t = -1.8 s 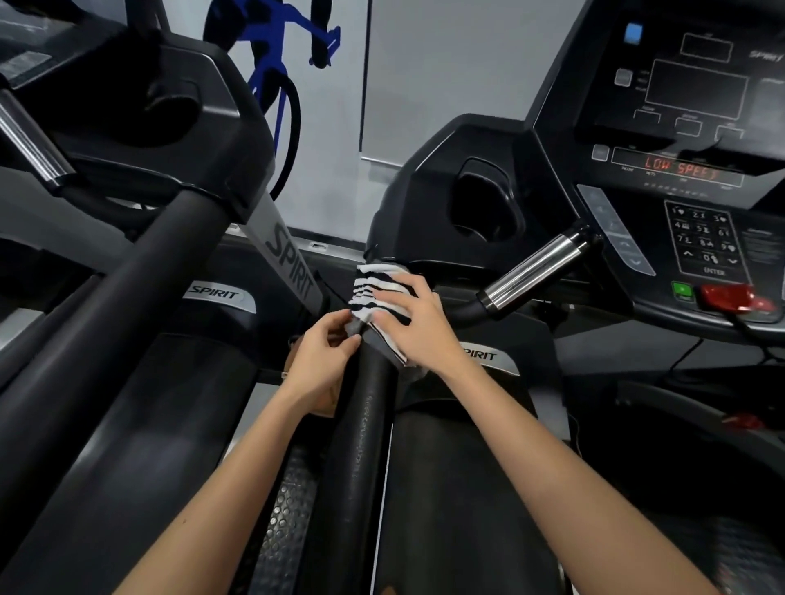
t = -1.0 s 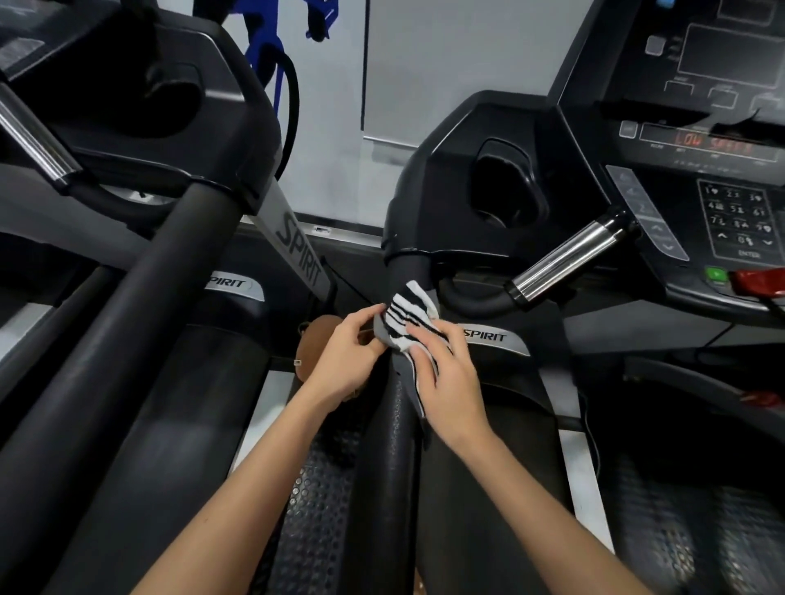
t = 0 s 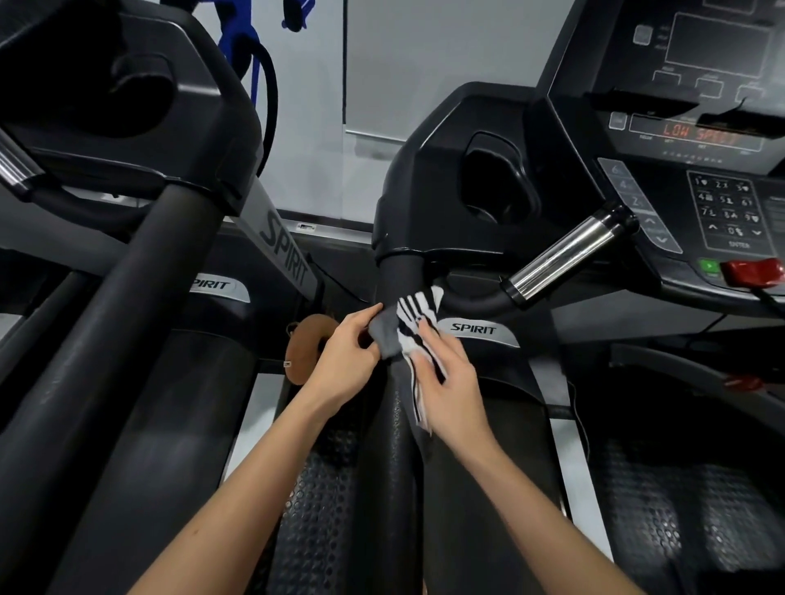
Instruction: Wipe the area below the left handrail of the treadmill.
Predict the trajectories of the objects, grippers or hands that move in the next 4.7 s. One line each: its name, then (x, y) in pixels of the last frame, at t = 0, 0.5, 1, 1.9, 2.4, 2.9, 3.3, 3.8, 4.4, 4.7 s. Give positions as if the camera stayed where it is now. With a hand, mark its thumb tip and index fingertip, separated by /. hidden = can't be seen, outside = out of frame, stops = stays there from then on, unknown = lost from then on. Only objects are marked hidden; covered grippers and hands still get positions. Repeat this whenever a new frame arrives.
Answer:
black, white and gray striped cloth: (412, 331) (426, 372) (417, 342) (415, 295) (400, 296) (402, 358) (406, 317) (395, 320) (405, 309) (413, 296)
left hand: (386, 336)/(384, 298) (390, 334)/(380, 298) (389, 336)/(379, 300) (390, 335)/(381, 300) (389, 332)/(387, 307) (357, 315)/(345, 307) (427, 342)/(425, 296) (399, 320)/(406, 288) (387, 317)/(415, 289) (414, 309)/(417, 271)
right hand: (413, 348)/(415, 317) (425, 359)/(418, 337) (421, 352)/(422, 325) (416, 300)/(422, 275) (399, 313)/(404, 284) (445, 335)/(410, 314) (456, 300)/(443, 271) (420, 335)/(418, 308) (421, 338)/(415, 310) (422, 339)/(409, 319)

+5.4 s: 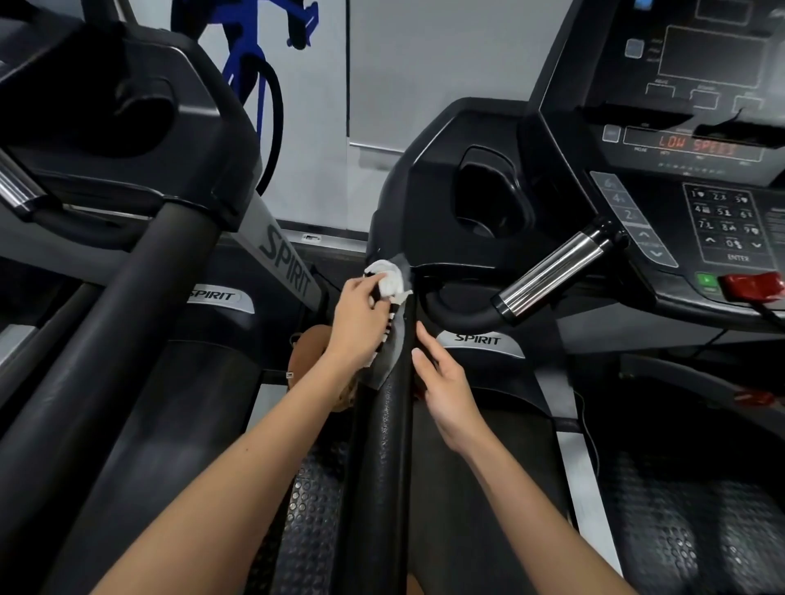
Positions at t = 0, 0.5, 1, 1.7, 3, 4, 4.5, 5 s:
black, white and gray striped cloth: (389, 301) (391, 295) (407, 294) (395, 360) (396, 395) (366, 393) (416, 417) (397, 377)
left hand: (381, 291)/(383, 268) (387, 296)/(391, 275) (415, 301)/(418, 273) (391, 370)/(405, 328) (390, 413)/(406, 370) (377, 373)/(378, 364) (379, 394)/(390, 370) (359, 429)/(369, 393)
right hand: (410, 353)/(412, 322) (412, 354)/(415, 322) (411, 352)/(408, 323) (411, 389)/(404, 360) (412, 430)/(406, 394) (417, 428)/(411, 391) (418, 404)/(413, 390) (387, 416)/(402, 370)

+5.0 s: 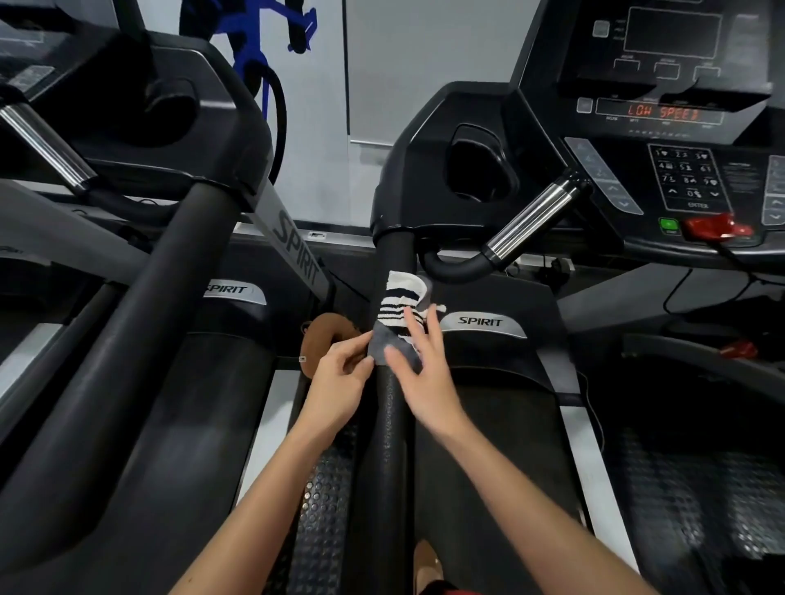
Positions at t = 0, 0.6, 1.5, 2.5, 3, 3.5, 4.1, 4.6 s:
black, white and gray striped cloth: (401, 314) (405, 339) (392, 380) (407, 333) (403, 405) (393, 476) (406, 442) (406, 411)
left hand: (370, 357)/(377, 329) (373, 364)/(380, 333) (374, 364)/(376, 337) (371, 380)/(375, 349) (368, 396)/(374, 362) (366, 408)/(373, 373) (368, 414)/(372, 379) (365, 447)/(367, 407)
right hand: (394, 345)/(405, 310) (412, 334)/(414, 306) (396, 374)/(395, 339) (416, 322)/(405, 312) (409, 394)/(404, 374) (393, 466)/(391, 438) (416, 432)/(401, 413) (418, 405)/(400, 393)

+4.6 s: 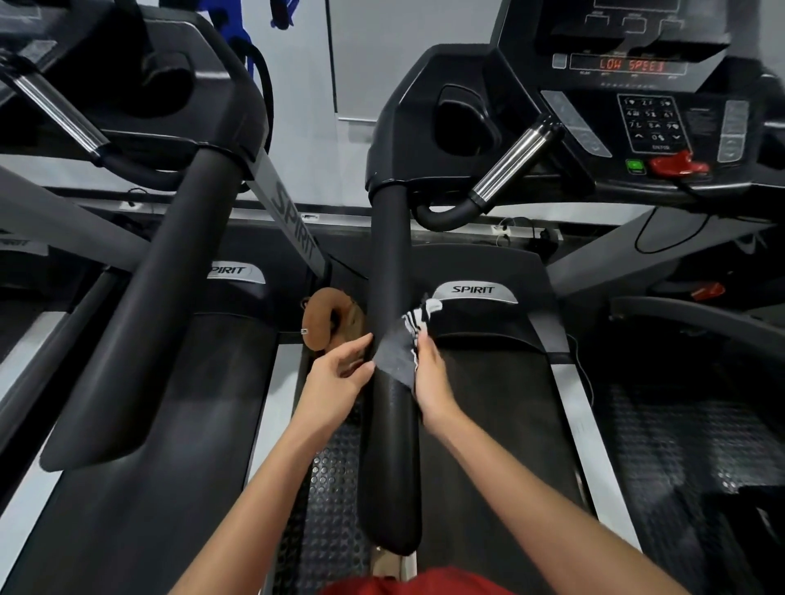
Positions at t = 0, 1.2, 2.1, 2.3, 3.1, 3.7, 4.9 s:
black, white and gray striped cloth: (407, 339) (394, 386) (393, 398) (382, 371) (365, 441) (382, 435) (366, 483)
left hand: (373, 364)/(373, 332) (352, 377)/(351, 388) (392, 410)/(395, 370) (386, 370)/(381, 331) (376, 436)/(385, 410) (383, 455)/(390, 401) (351, 471)/(379, 458)
right hand: (417, 330)/(401, 325) (416, 349)/(400, 351) (412, 400)/(407, 362) (413, 395)/(409, 361) (415, 434)/(413, 391) stops

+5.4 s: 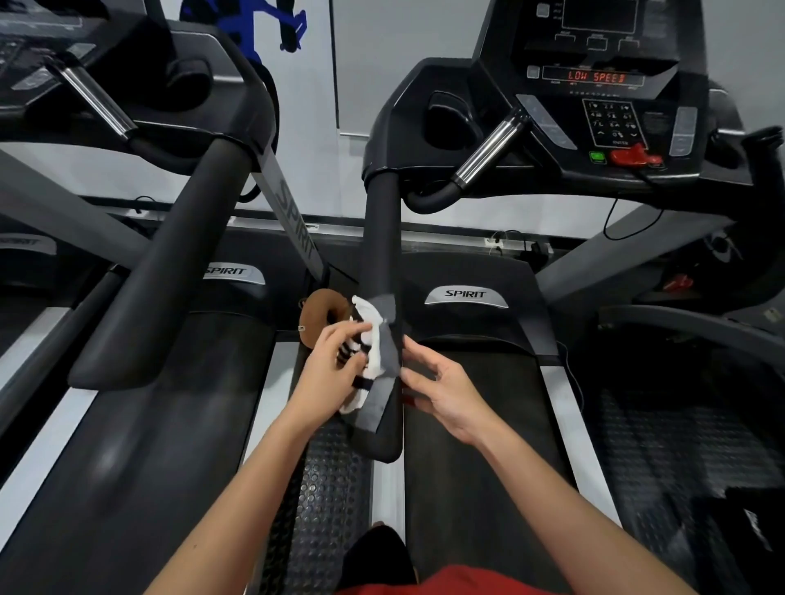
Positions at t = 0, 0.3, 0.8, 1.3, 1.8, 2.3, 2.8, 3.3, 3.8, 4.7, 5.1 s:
black, white and gray striped cloth: (370, 358) (363, 391) (353, 407) (370, 380) (392, 361) (389, 378) (401, 368) (408, 362) (383, 355) (387, 255) (387, 204)
left hand: (362, 352)/(376, 323) (359, 399)/(387, 375) (350, 395)/(354, 372) (372, 363)/(361, 335) (378, 372)/(369, 346) (361, 365)/(365, 345) (362, 364)/(363, 341) (364, 366)/(365, 341) (370, 378)/(374, 318) (380, 268)/(381, 245) (378, 213)/(380, 194)
right hand: (399, 373)/(398, 338) (399, 371)/(399, 337) (400, 372)/(401, 337) (418, 349)/(396, 352) (417, 345)/(434, 315) (388, 392)/(389, 352) (399, 375)/(393, 359) (400, 368)/(384, 363) (399, 374)/(391, 331) (396, 261)/(388, 243) (396, 208)/(389, 195)

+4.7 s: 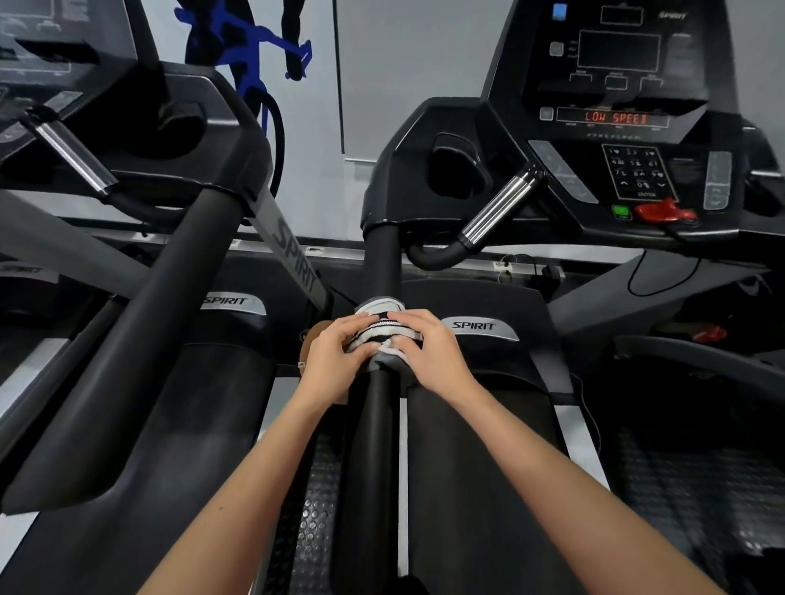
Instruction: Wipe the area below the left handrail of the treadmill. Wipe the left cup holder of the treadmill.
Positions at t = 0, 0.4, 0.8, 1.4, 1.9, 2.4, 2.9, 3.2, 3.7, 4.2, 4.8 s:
black, white and gray striped cloth: (384, 329) (386, 264) (384, 240) (452, 155) (437, 183) (433, 183) (454, 198) (457, 181) (441, 178) (439, 198) (440, 206)
left hand: (376, 345)/(377, 316) (376, 275)/(379, 253) (369, 250)/(380, 228) (425, 195)/(412, 170) (414, 171)/(401, 154) stops
right hand: (394, 337)/(386, 314) (396, 270)/(389, 253) (400, 241)/(388, 228) (466, 145)/(451, 144) (442, 192)/(450, 191) (434, 187)/(441, 190) (466, 195)/(458, 207) (467, 177)/(460, 181) (443, 186)/(448, 185) (452, 206)/(443, 217) (454, 210)/(440, 212)

